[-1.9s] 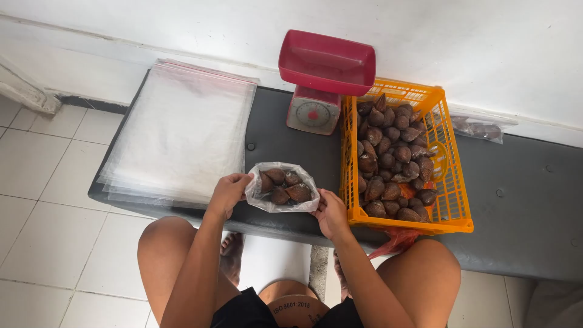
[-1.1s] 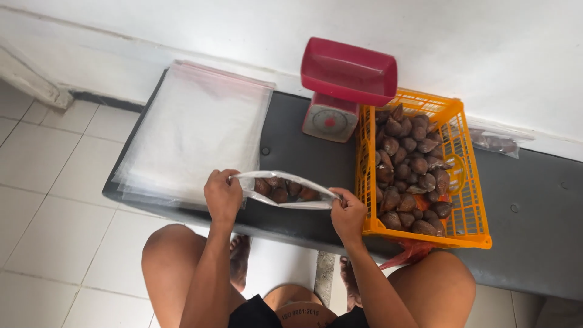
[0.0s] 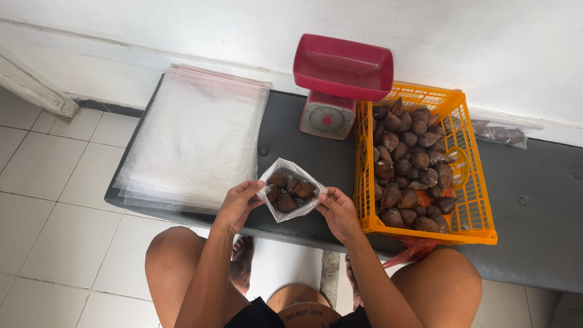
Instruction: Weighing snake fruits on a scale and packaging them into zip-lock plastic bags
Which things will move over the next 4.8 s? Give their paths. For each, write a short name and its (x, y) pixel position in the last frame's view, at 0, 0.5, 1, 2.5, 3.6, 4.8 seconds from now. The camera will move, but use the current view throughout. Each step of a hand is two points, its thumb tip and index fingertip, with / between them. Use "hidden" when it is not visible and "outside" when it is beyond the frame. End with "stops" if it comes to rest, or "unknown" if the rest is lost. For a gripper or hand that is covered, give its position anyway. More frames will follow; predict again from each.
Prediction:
clear zip-lock bag of snake fruits: (291, 190) (287, 192) (280, 188) (285, 189) (292, 193) (313, 181)
left hand: (263, 183)/(265, 186) (235, 189)/(240, 183) (235, 184)/(236, 183) (239, 182)/(240, 180) (231, 189)/(231, 185) (267, 177)/(268, 165)
right hand: (321, 195)/(321, 192) (338, 198)/(337, 193) (329, 190)/(331, 190) (338, 192)/(338, 186) (364, 197)/(356, 187) (364, 179)/(362, 172)

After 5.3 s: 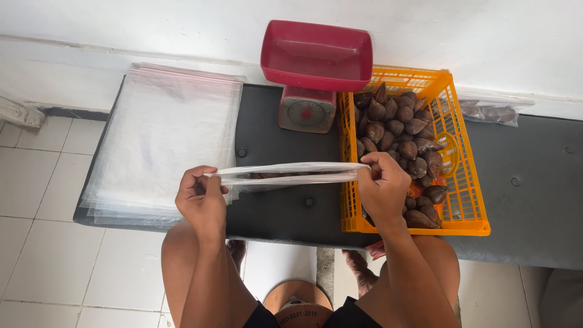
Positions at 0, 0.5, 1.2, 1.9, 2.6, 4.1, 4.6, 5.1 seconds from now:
clear zip-lock bag of snake fruits: (286, 176) (289, 180) (287, 192) (292, 192) (299, 192) (299, 193) (299, 195) (293, 194)
left hand: (217, 182)/(218, 172) (206, 175)/(221, 176) (226, 175)/(235, 170) (218, 185)/(213, 172) (240, 189)/(239, 180) (228, 192)/(242, 193) (215, 174)/(225, 163) (209, 172)/(213, 177)
right hand: (368, 171)/(361, 162) (370, 182)/(359, 183) (354, 190)/(347, 191) (377, 179)/(372, 168) (369, 178)/(368, 174) (382, 164)/(364, 169) (401, 169)/(392, 163) (395, 174)/(374, 171)

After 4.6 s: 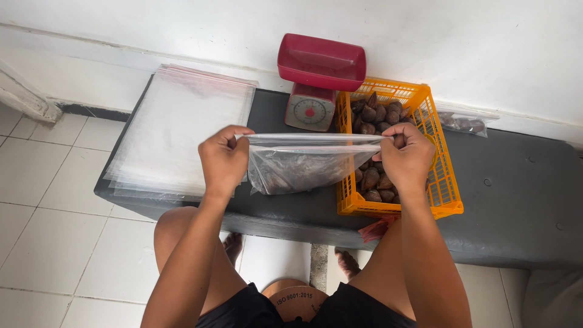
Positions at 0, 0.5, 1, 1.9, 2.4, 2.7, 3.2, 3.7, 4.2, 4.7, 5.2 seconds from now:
clear zip-lock bag of snake fruits: (308, 162) (305, 154) (306, 155) (303, 156) (307, 155) (305, 152) (302, 153) (300, 147) (299, 153) (298, 136) (228, 98)
left hand: (239, 142)/(249, 133) (241, 130)/(243, 135) (249, 138)/(253, 135) (233, 124)/(236, 130) (255, 134)/(250, 129) (220, 118)/(223, 114) (230, 126)/(230, 120) (226, 122)/(233, 122) (221, 124)/(227, 114) (182, 100)/(191, 100) (120, 26)/(133, 34)
right hand: (390, 144)/(384, 138) (386, 142)/(370, 142) (375, 151)/(366, 148) (393, 141)/(379, 138) (382, 139)/(379, 137) (398, 133)/(394, 126) (401, 134)/(392, 129) (383, 137)/(369, 133) (398, 131)/(396, 123) (436, 109)/(430, 105) (309, 27)/(302, 28)

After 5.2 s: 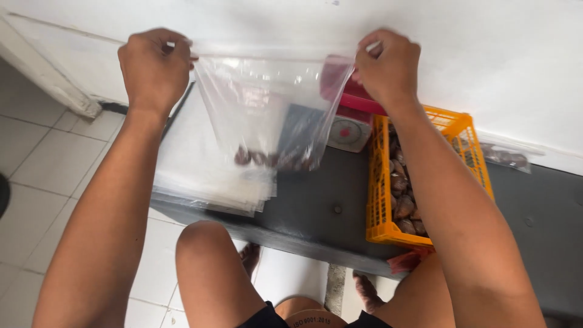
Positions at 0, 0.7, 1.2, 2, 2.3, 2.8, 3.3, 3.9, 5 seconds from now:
clear zip-lock bag of snake fruits: (271, 114) (258, 145) (264, 150) (262, 151) (260, 152) (267, 151) (273, 155) stops
left hand: (183, 41)/(193, 48) (232, 180)/(227, 184) (260, 142)/(251, 128) (260, 138)/(254, 126) (240, 136)/(220, 129) (275, 183)/(260, 165) (263, 221)/(245, 200) (263, 209)/(263, 207) (259, 212)/(260, 208)
right hand: (363, 52)/(356, 53) (331, 183)/(330, 189) (266, 138)/(271, 120) (266, 137)/(266, 122) (277, 137)/(293, 124) (294, 183)/(297, 165) (321, 206)/(318, 193) (318, 195)/(313, 195) (306, 197)/(296, 196)

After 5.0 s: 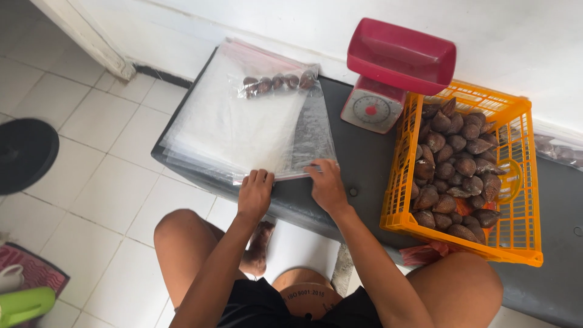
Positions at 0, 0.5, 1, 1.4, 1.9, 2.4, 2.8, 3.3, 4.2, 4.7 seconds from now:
clear zip-lock bag of snake fruits: (286, 128) (284, 126) (282, 122) (281, 120) (282, 119) (277, 119) (278, 117) (278, 113) stops
left hand: (268, 183)/(270, 180) (251, 185)/(253, 179) (243, 173)/(242, 169) (257, 177)/(261, 169) (251, 171)/(256, 168) (245, 168)/(248, 163) (247, 171)/(246, 164) (234, 156)/(236, 153) (245, 159)/(249, 156) (244, 152)/(247, 147)
right hand: (316, 173)/(306, 171) (309, 174)/(302, 172) (308, 163)/(307, 162) (307, 168)/(300, 164) (305, 161)/(304, 163) (302, 156)/(305, 156) (315, 159)/(305, 154) (314, 147)/(315, 144) (324, 149)/(315, 143) (322, 144)/(321, 141)

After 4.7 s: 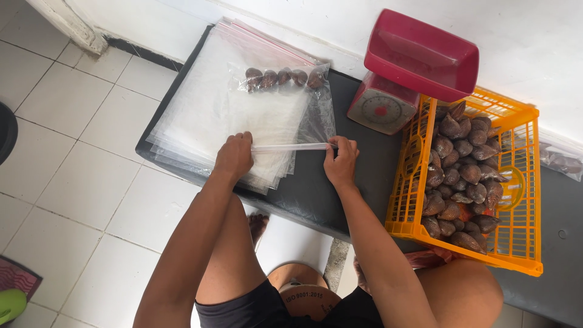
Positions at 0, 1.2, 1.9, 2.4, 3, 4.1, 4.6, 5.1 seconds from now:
left hand: (245, 152)/(248, 146) (239, 139)/(241, 136) (268, 142)/(274, 139) (262, 135)/(262, 129) (260, 136)/(261, 134) (259, 133)/(261, 129) stops
right hand: (329, 146)/(328, 143) (335, 139)/(334, 136) (318, 143)/(313, 138) (317, 132)/(316, 131) (320, 134)/(317, 133) (327, 134)/(322, 131) stops

